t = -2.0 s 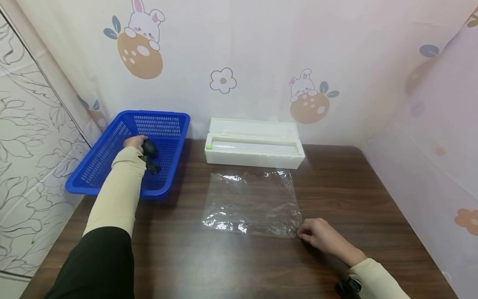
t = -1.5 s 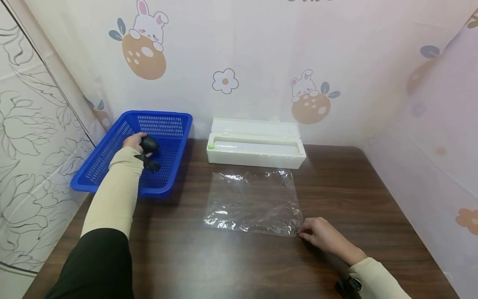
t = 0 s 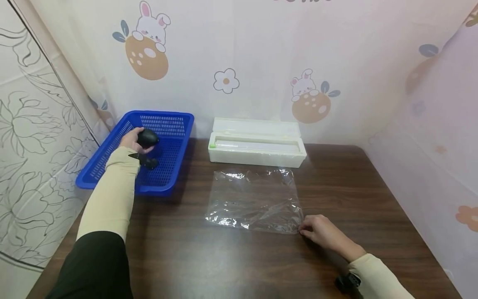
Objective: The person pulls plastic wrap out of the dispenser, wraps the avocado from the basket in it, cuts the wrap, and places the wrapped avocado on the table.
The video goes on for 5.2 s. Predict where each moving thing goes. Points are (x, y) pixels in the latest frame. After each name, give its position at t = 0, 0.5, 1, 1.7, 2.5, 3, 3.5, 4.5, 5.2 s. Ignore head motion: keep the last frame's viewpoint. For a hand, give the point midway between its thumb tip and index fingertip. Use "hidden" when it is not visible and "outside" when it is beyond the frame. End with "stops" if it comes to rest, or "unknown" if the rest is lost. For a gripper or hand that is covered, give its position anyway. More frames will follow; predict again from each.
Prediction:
dark green avocado: (148, 138) (149, 133) (149, 129) (151, 121) (154, 117) (157, 116) (160, 114) (170, 109) (178, 110)
left hand: (146, 130) (149, 124) (148, 120) (151, 113) (153, 109) (156, 108) (160, 105) (170, 99) (178, 99)

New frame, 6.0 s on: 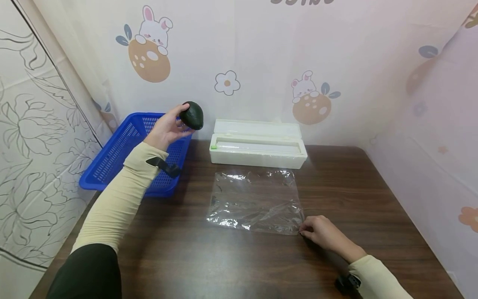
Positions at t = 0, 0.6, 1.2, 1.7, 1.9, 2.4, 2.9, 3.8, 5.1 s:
dark green avocado: (191, 115) (201, 121) (208, 127) (214, 133) (217, 136) (222, 141) (226, 145) (236, 152) (253, 167)
left hand: (193, 104) (205, 110) (213, 118) (221, 124) (224, 126) (228, 131) (233, 138) (247, 150) (264, 168)

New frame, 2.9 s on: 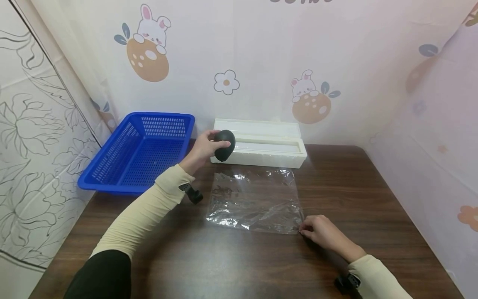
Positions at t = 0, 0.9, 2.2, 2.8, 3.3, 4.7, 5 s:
dark green avocado: (224, 145) (234, 151) (252, 167) (255, 173) stops
left hand: (231, 137) (246, 149) (263, 168) (267, 174) (267, 173) (249, 180) (245, 185)

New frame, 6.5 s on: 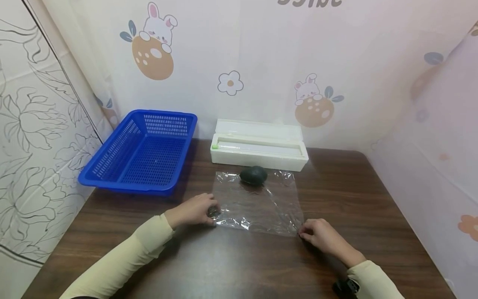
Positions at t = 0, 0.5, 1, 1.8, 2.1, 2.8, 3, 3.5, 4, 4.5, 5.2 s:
clear plastic wrap sheet: (255, 203) (255, 203) (256, 202) (256, 200) (256, 199) (256, 194) (256, 192) (257, 185) (258, 180) (257, 178) (257, 175)
left hand: (224, 221) (218, 225) (217, 222) (214, 219) (214, 215) (214, 206) (215, 204) (218, 192) (219, 186) (219, 179) (219, 167)
right hand: (308, 238) (308, 238) (308, 238) (309, 237) (309, 235) (314, 222) (316, 218) (319, 205) (320, 195) (322, 186) (319, 170)

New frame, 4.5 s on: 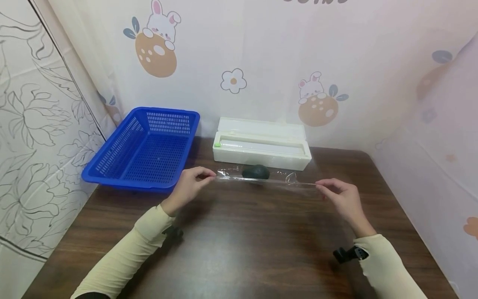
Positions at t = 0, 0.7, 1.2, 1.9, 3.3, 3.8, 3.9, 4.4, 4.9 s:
clear plastic wrap sheet: (260, 177) (260, 174) (261, 170) (261, 167) (261, 169) (259, 170) stops
left hand: (221, 178) (222, 166) (223, 156) (226, 147) (229, 148) (228, 154) (227, 155) (226, 161) (227, 164)
right hand: (325, 186) (323, 169) (322, 160) (319, 154) (312, 161) (309, 166) (308, 167) (306, 175) (305, 180)

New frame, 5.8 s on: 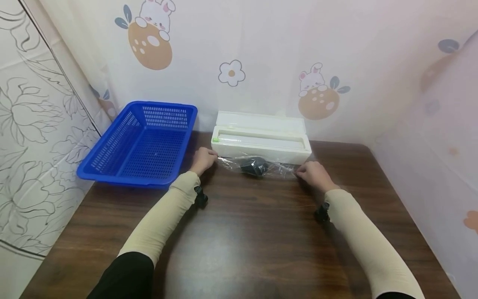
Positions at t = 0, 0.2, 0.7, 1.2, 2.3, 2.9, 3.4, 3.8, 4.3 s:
left hand: (224, 156) (222, 152) (225, 147) (234, 146) (258, 158) (261, 162) stops
right hand: (306, 174) (309, 174) (312, 170) (305, 164) (275, 162) (267, 165) (265, 165) (267, 167) (268, 163)

